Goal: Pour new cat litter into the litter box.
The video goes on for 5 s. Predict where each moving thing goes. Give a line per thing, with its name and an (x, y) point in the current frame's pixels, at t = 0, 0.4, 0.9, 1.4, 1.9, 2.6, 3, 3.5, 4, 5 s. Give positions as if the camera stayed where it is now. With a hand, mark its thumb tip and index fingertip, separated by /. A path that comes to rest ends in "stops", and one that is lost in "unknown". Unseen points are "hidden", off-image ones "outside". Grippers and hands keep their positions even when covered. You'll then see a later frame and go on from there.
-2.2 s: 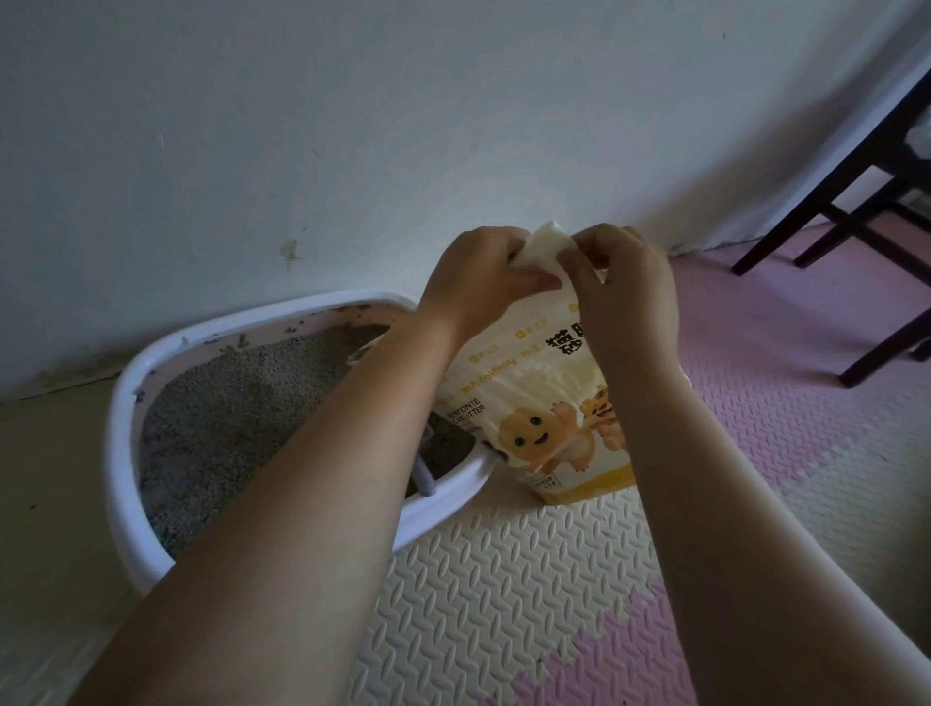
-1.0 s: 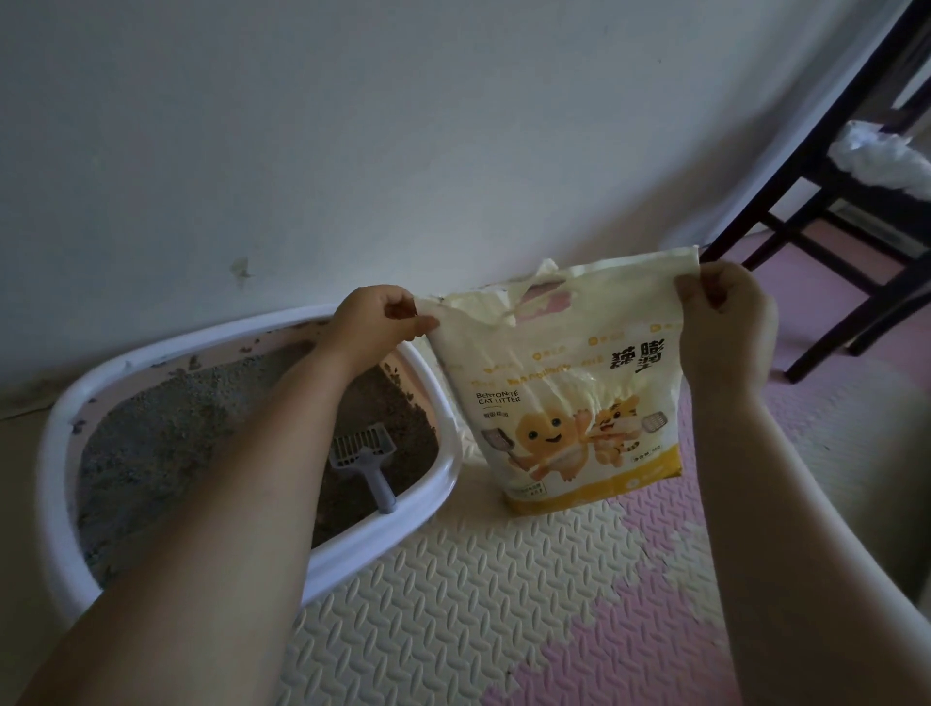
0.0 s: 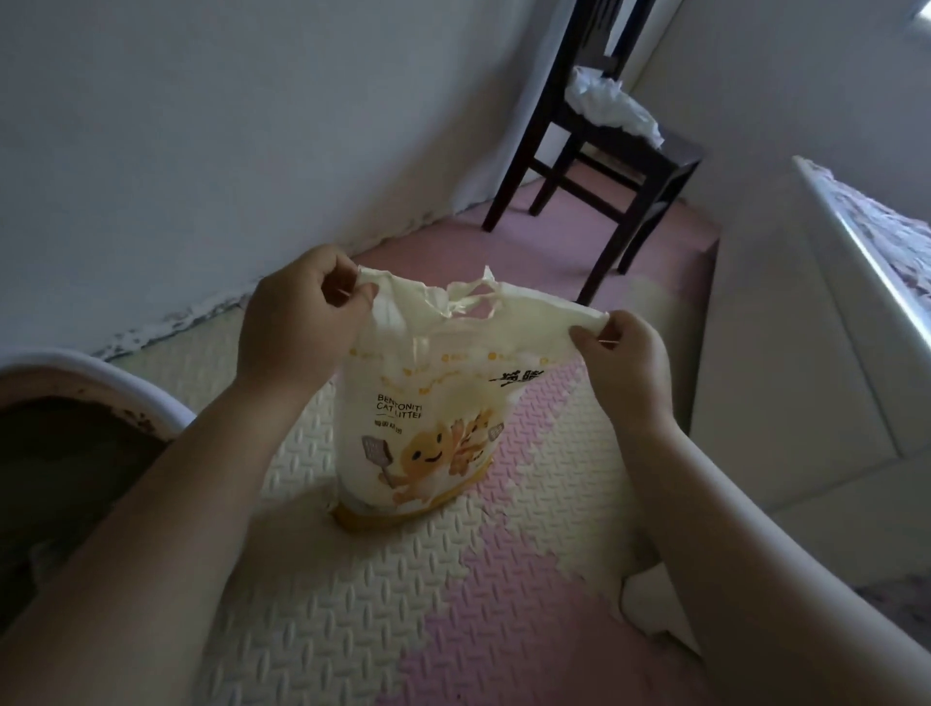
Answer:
yellow cat litter bag: (433, 396) (445, 359) (567, 230) hidden hidden hidden hidden hidden outside outside
left hand: (373, 283)/(359, 290) (384, 287)/(376, 292) (409, 170)/(400, 179) unknown
right hand: (578, 324)/(581, 333) (547, 318)/(539, 327) (692, 222)/(698, 239) unknown

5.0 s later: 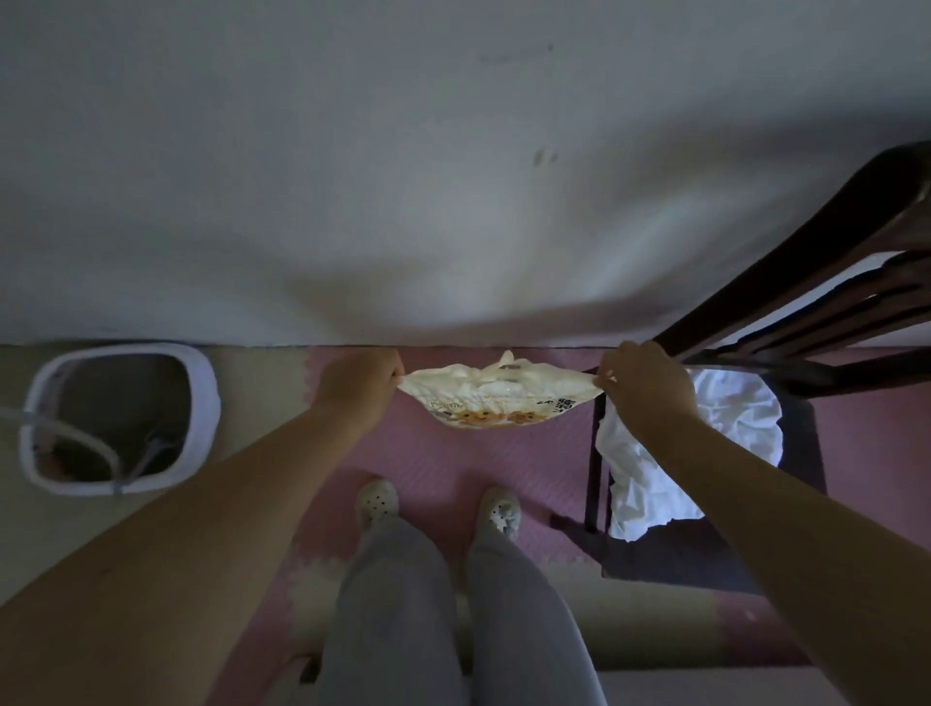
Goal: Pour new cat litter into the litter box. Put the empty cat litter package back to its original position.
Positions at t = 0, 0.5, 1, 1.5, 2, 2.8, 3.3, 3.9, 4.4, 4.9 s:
yellow cat litter bag: (499, 396) (512, 381) (514, 362) (514, 353) (503, 358) stops
left hand: (396, 371)/(398, 377) (438, 349)/(439, 354) (451, 340)/(449, 340) (450, 337)/(454, 341) (440, 212)/(436, 202) unknown
right hand: (597, 368)/(606, 372) (601, 367)/(592, 355) (585, 367)/(586, 351) (579, 351)/(581, 343) (485, 233)/(475, 226) unknown

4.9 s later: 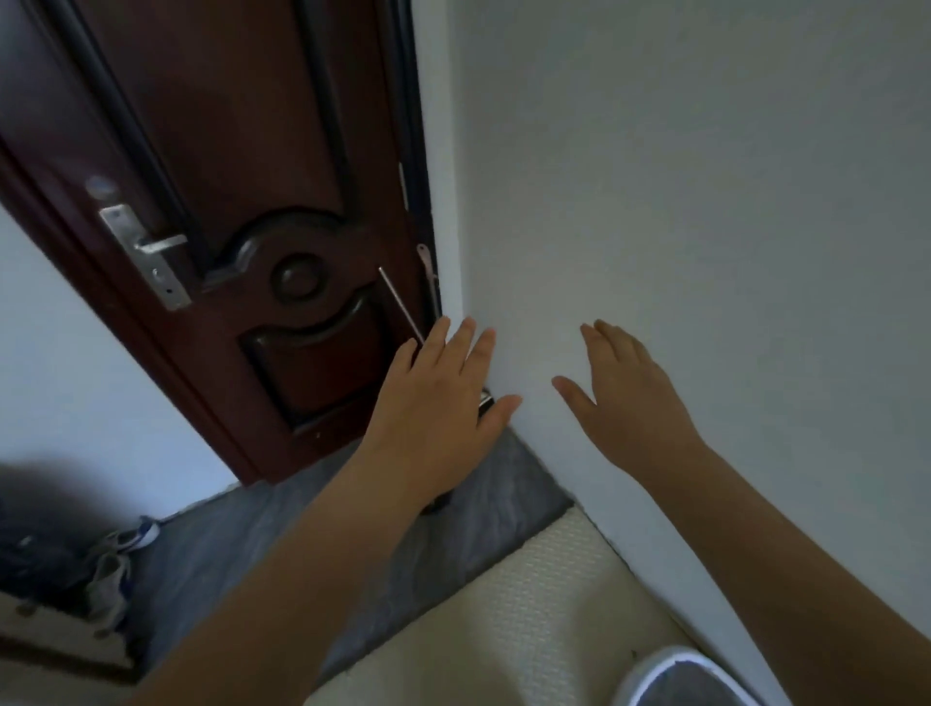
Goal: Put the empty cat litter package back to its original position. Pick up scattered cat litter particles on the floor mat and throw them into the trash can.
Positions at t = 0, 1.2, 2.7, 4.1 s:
left hand: (519, 391)/(490, 325) (678, 404)/(689, 367) (557, 617)/(567, 598) (580, 575)/(591, 601)
right hand: (557, 373)/(589, 320) (681, 410)/(748, 397) (568, 638)/(589, 635) (626, 651)/(628, 650)

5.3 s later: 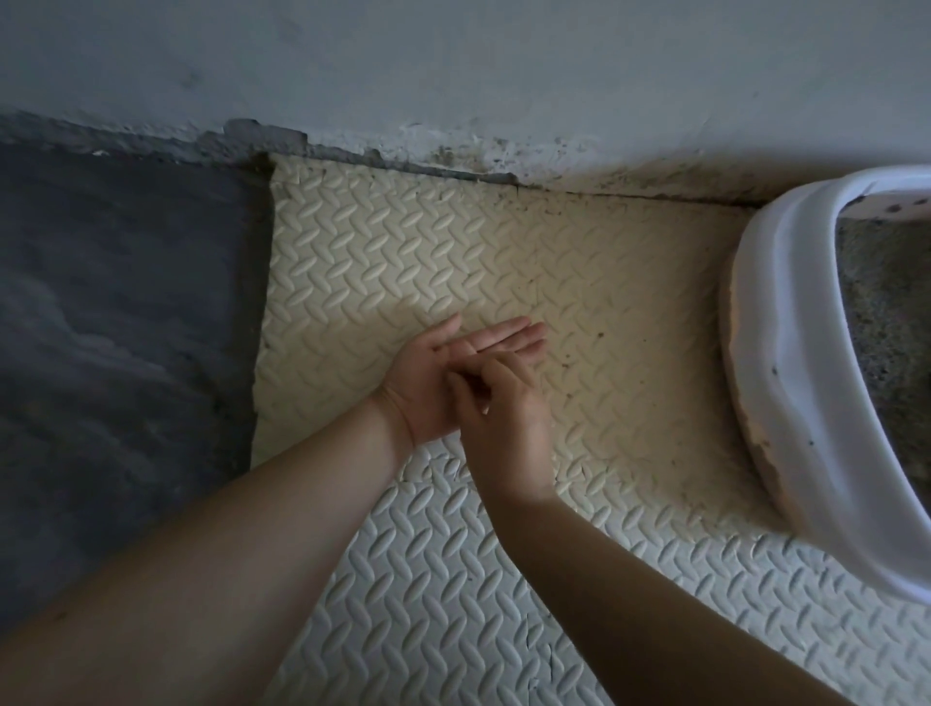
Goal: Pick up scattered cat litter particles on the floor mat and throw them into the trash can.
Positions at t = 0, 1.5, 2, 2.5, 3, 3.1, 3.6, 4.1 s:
small clump of grey cat litter particles: hidden (450, 383) (442, 385) (453, 382) (443, 383) (434, 385) (426, 386) (426, 386)
left hand: (466, 320)/(531, 334) (489, 323)/(539, 337) (466, 323)/(528, 339) (470, 318)/(534, 328) (467, 321)/(527, 331) (457, 323)/(520, 333) stops
right hand: (456, 376)/(447, 359) (509, 360)/(509, 348) (598, 328)/(599, 323) (481, 398)/(481, 389) (488, 375)/(491, 362) (532, 376)/(545, 359) (572, 389)/(571, 387) (569, 361)/(568, 356)

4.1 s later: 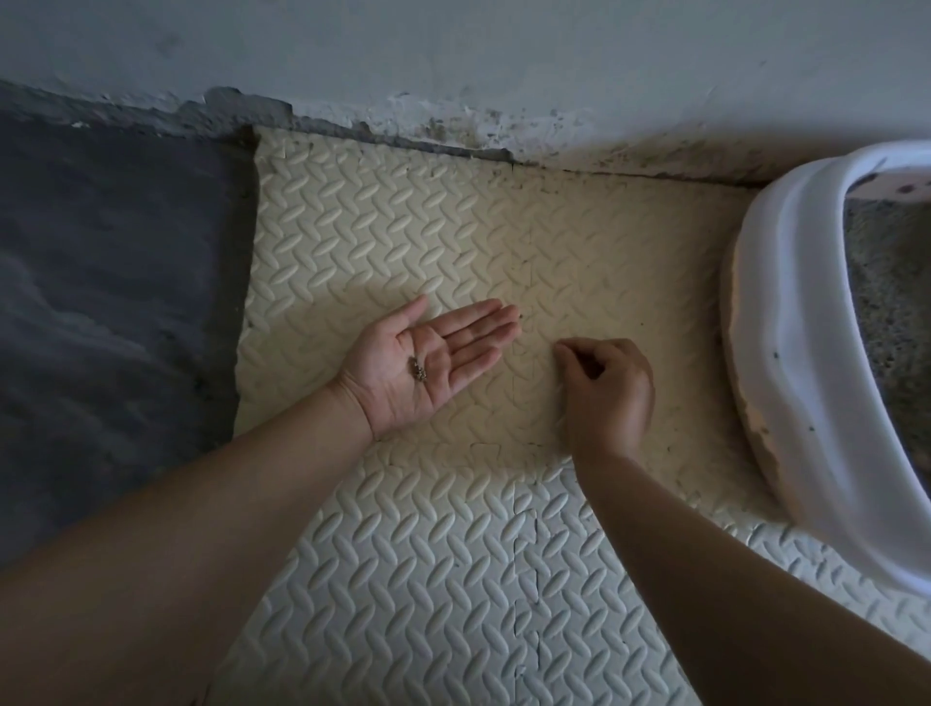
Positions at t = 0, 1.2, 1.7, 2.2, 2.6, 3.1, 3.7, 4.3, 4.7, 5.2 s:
small clump of grey cat litter particles: (416, 370) (419, 368) (423, 367) (426, 366) (413, 364) (416, 360) (422, 365) (427, 381) (422, 382) (393, 336)
left hand: (440, 305)/(507, 321) (435, 296)/(508, 318) (432, 299)/(504, 310) (432, 296)/(505, 312) (417, 293)/(490, 299) (419, 291)/(498, 305) (427, 295)/(500, 305) (441, 307)/(513, 321) (441, 315)/(514, 334) (397, 252)/(488, 262)
right hand: (563, 344)/(563, 339) (572, 335)/(571, 339) (419, 383)/(427, 381) (425, 385)/(430, 380) (522, 349)/(540, 322) (526, 308)/(523, 304) (430, 384)/(433, 368) (495, 419)/(523, 381) (520, 506)/(552, 443) (492, 437)/(510, 376)

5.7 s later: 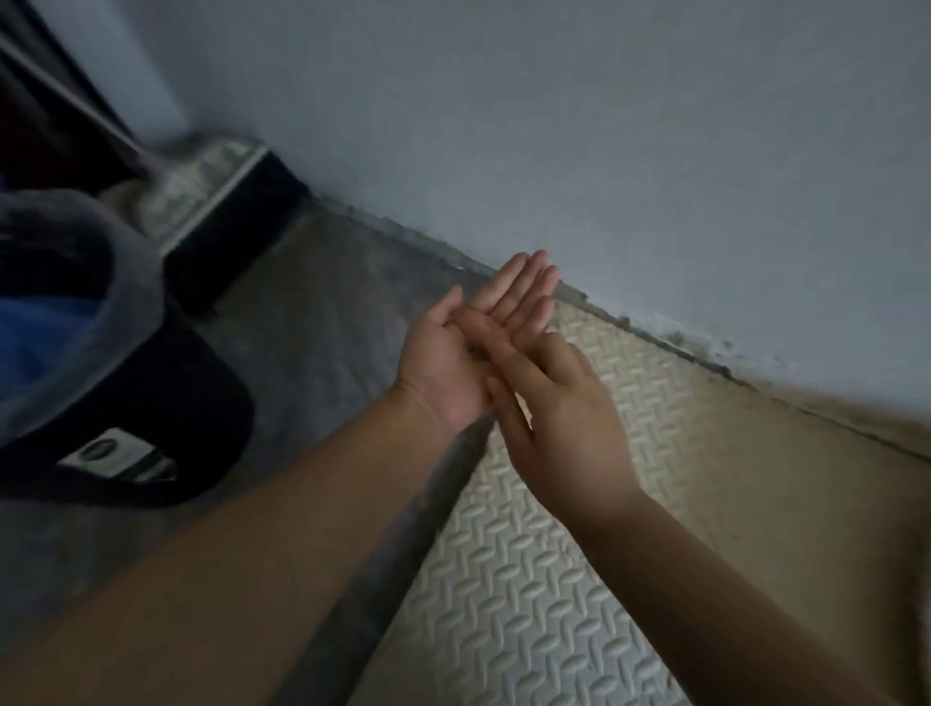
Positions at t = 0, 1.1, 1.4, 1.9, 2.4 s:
small clump of grey cat litter particles: (476, 352) outside hidden hidden hidden
left hand: (466, 292)/(537, 276) outside outside outside outside
right hand: (491, 372)/(481, 319) outside outside outside outside

